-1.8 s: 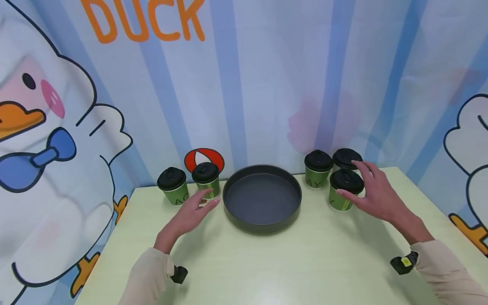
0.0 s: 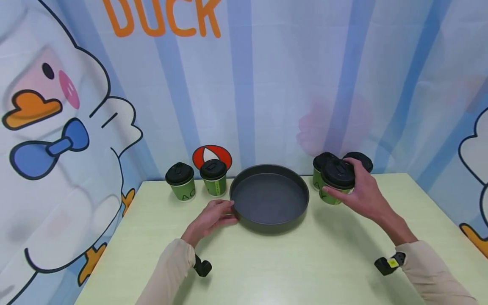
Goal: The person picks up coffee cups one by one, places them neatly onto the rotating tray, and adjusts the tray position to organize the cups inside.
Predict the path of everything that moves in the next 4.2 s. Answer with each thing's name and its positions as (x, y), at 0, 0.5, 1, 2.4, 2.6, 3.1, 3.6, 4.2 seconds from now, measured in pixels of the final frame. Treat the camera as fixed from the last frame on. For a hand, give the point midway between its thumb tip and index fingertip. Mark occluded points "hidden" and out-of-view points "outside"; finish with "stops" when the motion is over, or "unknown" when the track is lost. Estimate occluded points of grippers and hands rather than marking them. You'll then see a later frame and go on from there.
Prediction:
green cup with black lid: (336, 181) (309, 181) (284, 189) (251, 200) (252, 201) (252, 201) (252, 201) (245, 195)
right hand: (327, 172) (301, 171) (276, 179) (249, 190) (262, 186) (310, 191) (300, 196) (299, 202)

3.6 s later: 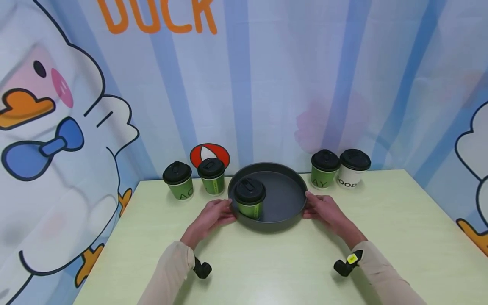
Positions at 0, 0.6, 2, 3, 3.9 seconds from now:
green cup with black lid: (250, 199) (244, 193) (240, 184) stops
right hand: (299, 194) (298, 200) (297, 201) (296, 204) (339, 160)

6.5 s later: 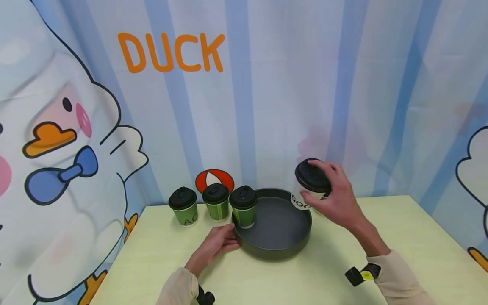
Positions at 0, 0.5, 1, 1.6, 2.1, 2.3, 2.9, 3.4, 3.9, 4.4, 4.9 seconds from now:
green cup with black lid: (244, 207) (244, 207) (244, 207) (244, 207) (244, 207) (244, 207) (244, 202) (246, 198) (251, 195) stops
white cup with black lid: (310, 185) (272, 204) (259, 223) (256, 227) (257, 225) (257, 225) (254, 224) (249, 223) (246, 218) stops
right hand: (301, 176) (263, 194) (251, 209) (248, 217) (274, 204) (299, 204) (300, 223) (300, 221) (300, 226) (310, 217) (316, 184)

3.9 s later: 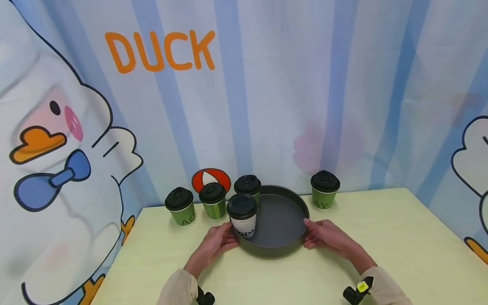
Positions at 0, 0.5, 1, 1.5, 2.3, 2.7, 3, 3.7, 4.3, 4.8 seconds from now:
green cup with black lid: (324, 191) (324, 191) (324, 191) (322, 190) (324, 192) (325, 185) (317, 180) (286, 191) (273, 222) (267, 226)
right hand: (298, 223) (307, 214) (313, 180) (313, 179) (314, 183) (315, 179) (308, 174) (280, 185) (265, 213) (259, 218)

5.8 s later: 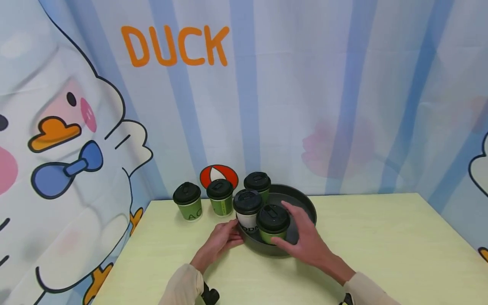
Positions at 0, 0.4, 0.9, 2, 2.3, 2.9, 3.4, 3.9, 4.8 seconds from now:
green cup with black lid: (258, 190) (258, 190) (261, 189) (279, 188) (286, 189) (292, 193) (299, 197) stops
white cup with black lid: (248, 211) (248, 211) (247, 208) (254, 189) (259, 189) (265, 189) (273, 187) stops
green cup with black lid: (273, 225) (273, 225) (268, 224) (251, 216) (248, 210) (247, 204) (250, 198) stops
left hand: (239, 218) (240, 217) (239, 218) (240, 218) (240, 219) (239, 218) (239, 218) (236, 216) (225, 186)
right hand: (275, 213) (309, 209) (303, 219) (305, 216) (305, 225) (305, 223) stops

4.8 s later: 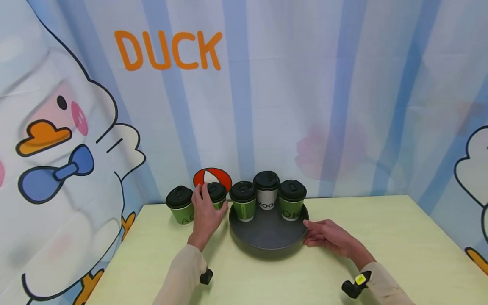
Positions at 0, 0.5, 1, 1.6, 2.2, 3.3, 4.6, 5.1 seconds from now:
white cup with black lid: (266, 191) (266, 191) (266, 191) (266, 191) (266, 191) (266, 191) (272, 190) (276, 191)
green cup with black lid: (243, 201) (243, 201) (243, 201) (243, 201) (243, 201) (243, 201) (247, 194) (251, 194)
green cup with black lid: (216, 200) (217, 200) (218, 203) (215, 199) (246, 210) (248, 220) (243, 218) (241, 213)
left hand: (219, 189) (219, 189) (219, 193) (217, 188) (245, 198) (248, 208) (231, 216) (231, 216)

